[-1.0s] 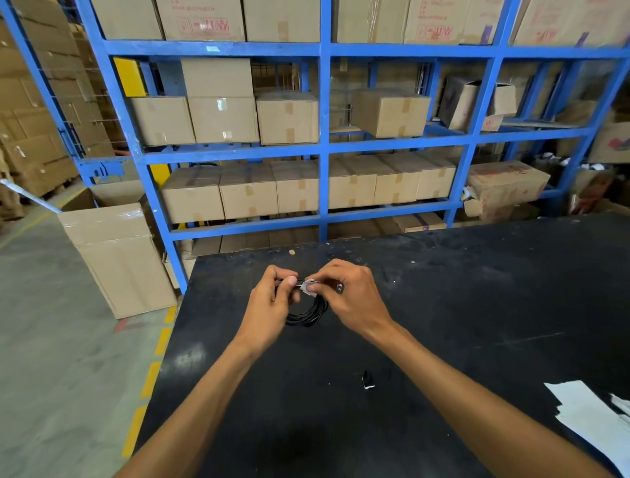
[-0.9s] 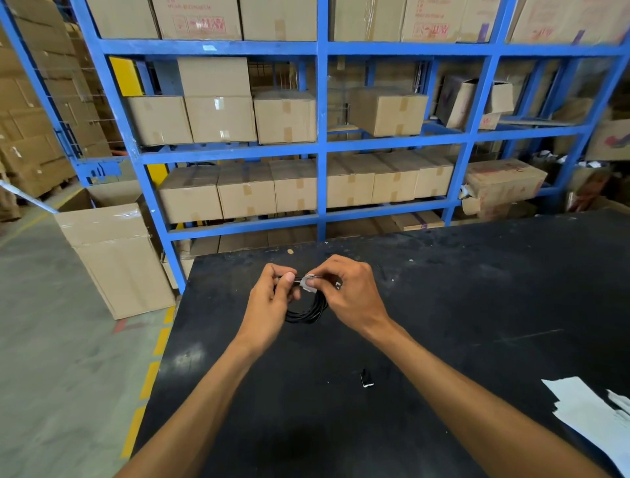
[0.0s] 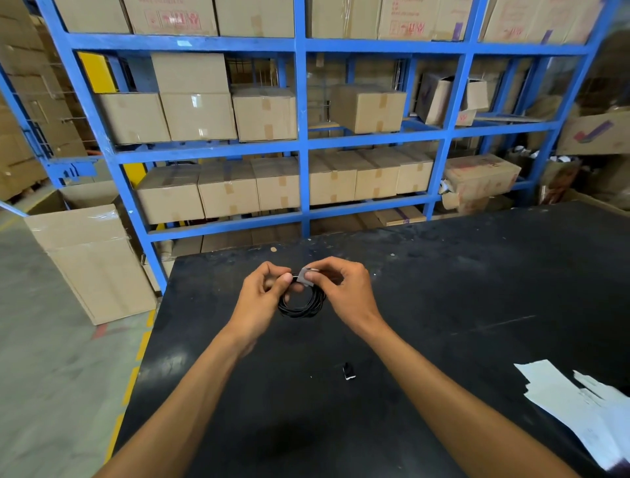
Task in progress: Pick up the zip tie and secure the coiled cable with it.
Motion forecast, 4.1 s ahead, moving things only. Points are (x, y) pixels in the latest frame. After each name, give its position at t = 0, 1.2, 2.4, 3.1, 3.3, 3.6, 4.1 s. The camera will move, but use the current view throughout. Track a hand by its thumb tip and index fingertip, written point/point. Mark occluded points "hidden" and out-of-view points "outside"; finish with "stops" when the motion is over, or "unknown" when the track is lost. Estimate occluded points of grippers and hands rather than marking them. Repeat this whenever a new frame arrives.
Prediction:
coiled black cable with white tags: (300, 296) (314, 285) (324, 342) (324, 350) (327, 350) (330, 348) (325, 341)
small black zip tie: (348, 372) (348, 372) (348, 372) (347, 365) (348, 365) (348, 360) (348, 334)
left hand: (288, 275)/(291, 275) (308, 281)/(309, 277) (315, 340)/(320, 339) (318, 348)/(321, 347) (322, 347)/(324, 347) (324, 346)/(327, 345) (321, 335)/(320, 341)
right hand: (309, 273)/(305, 268) (320, 287)/(327, 268) (358, 373)/(342, 369) (351, 370)/(351, 368) (351, 366)/(350, 367) (350, 367)/(355, 367) (347, 347)/(352, 336)

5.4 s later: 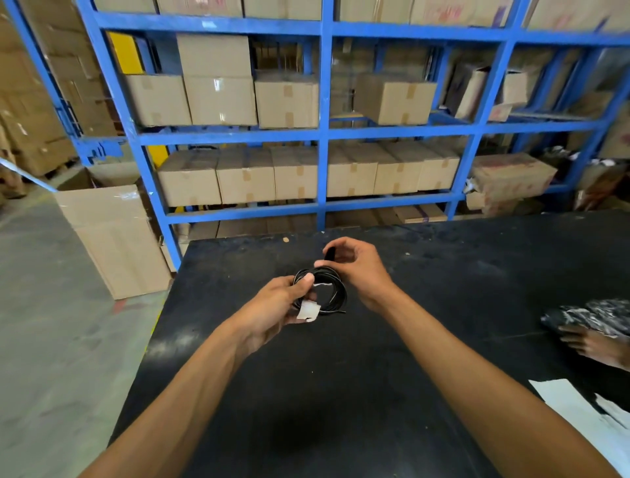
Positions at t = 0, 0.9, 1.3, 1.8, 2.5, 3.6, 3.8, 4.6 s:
coiled black cable with white tags: (321, 292) (296, 276) (289, 274) (285, 272) (288, 272) (275, 305) (274, 334) (263, 445)
small black zip tie: (330, 254) (310, 244) (297, 247) hidden hidden hidden hidden hidden
left hand: (316, 274)/(322, 287) (292, 262)/(297, 264) (285, 258)/(288, 261) (283, 256)/(284, 259) (286, 252)/(285, 257) (269, 296)/(277, 300) (260, 325)/(271, 330) (251, 446)/(260, 443)
right hand: (314, 265)/(323, 253) (306, 248)/(310, 241) (303, 248)/(298, 243) (289, 267)/(294, 248) (301, 247)/(313, 238) (283, 299)/(286, 288) (280, 331)/(283, 320) (278, 437)/(276, 423)

